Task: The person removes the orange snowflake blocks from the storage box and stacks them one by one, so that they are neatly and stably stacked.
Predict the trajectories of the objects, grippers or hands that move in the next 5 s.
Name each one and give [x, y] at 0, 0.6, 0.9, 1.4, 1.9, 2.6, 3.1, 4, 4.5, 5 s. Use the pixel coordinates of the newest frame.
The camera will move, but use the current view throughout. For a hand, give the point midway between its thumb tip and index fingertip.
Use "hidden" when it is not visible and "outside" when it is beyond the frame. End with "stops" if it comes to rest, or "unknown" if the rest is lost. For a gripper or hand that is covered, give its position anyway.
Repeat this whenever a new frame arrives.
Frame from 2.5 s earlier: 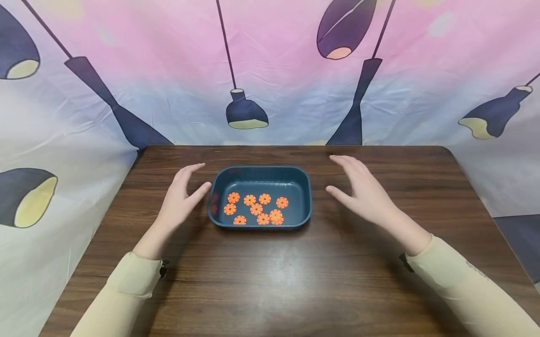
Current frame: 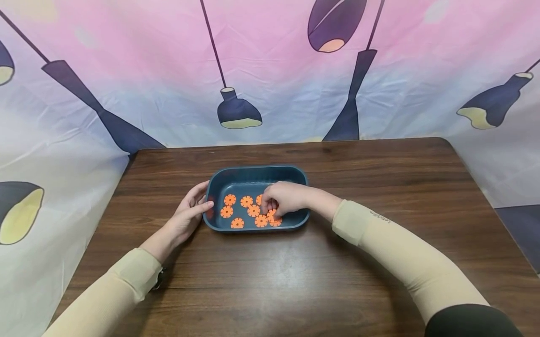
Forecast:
orange snowflake block: [273, 215] [274, 197] [290, 181] [325, 182] [331, 200] stops
right hand: [263, 217] [266, 194] [282, 176] [319, 177] [325, 197] [325, 199] [321, 191] [282, 184] [271, 198] [271, 205]

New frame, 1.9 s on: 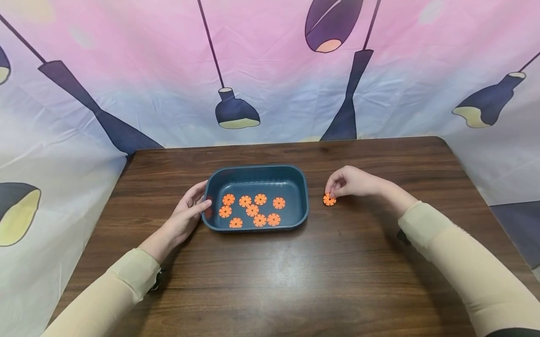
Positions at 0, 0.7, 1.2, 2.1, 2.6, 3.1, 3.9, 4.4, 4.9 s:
orange snowflake block: [279, 203] [279, 203] [279, 203] [279, 203] [279, 203] [279, 203] [277, 204] [276, 203] [280, 189]
right hand: [323, 196] [323, 198] [319, 190] [280, 183] [270, 197] [270, 204] [270, 207] [268, 205] [272, 187]

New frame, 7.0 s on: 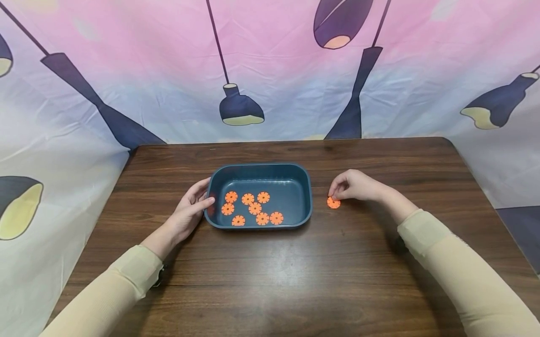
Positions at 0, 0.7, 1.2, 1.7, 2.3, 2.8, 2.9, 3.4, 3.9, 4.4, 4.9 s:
orange snowflake block: [277, 218] [277, 218] [277, 218] [277, 218] [277, 218] [277, 218] [277, 218] [275, 218] [277, 218] [274, 202] [297, 185]
right hand: [326, 198] [322, 189] [303, 184] [279, 191] [265, 206] [265, 215] [266, 217] [267, 219] [268, 215] [267, 199] [292, 181]

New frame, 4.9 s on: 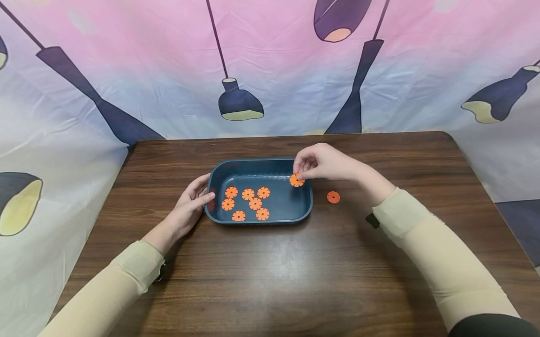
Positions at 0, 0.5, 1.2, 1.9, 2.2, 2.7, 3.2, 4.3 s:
orange snowflake block: [297, 180] [325, 180] [333, 192] [334, 196] stops
right hand: [291, 176] [320, 176] [328, 188] [326, 191] [326, 192] [325, 191] [317, 178] [272, 185]

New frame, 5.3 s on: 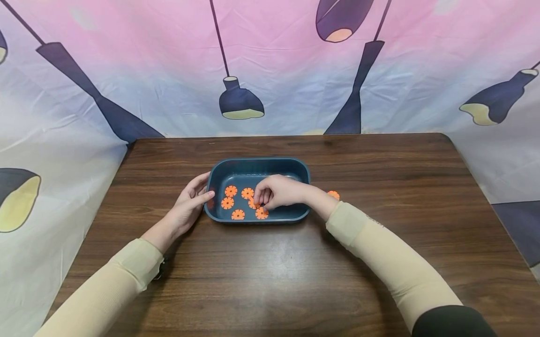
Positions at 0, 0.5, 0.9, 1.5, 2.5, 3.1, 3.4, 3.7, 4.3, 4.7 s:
orange snowflake block: [262, 213] [261, 213] [262, 214] [262, 213] [273, 195] [301, 181] [315, 181] [324, 186] [332, 194] [332, 195]
right hand: [252, 208] [253, 214] [253, 215] [252, 215] [266, 192] [295, 177] [309, 176] [319, 180] [326, 189] [325, 189]

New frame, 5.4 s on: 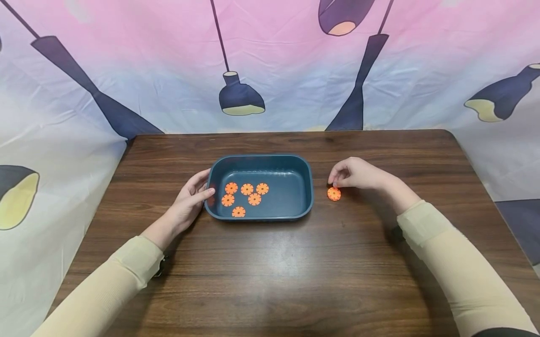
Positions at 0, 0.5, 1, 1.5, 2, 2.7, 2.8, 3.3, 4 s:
right hand: [326, 185] [314, 173] [289, 167] [268, 176] [258, 182] [253, 188] [253, 189] [254, 192] [259, 185]

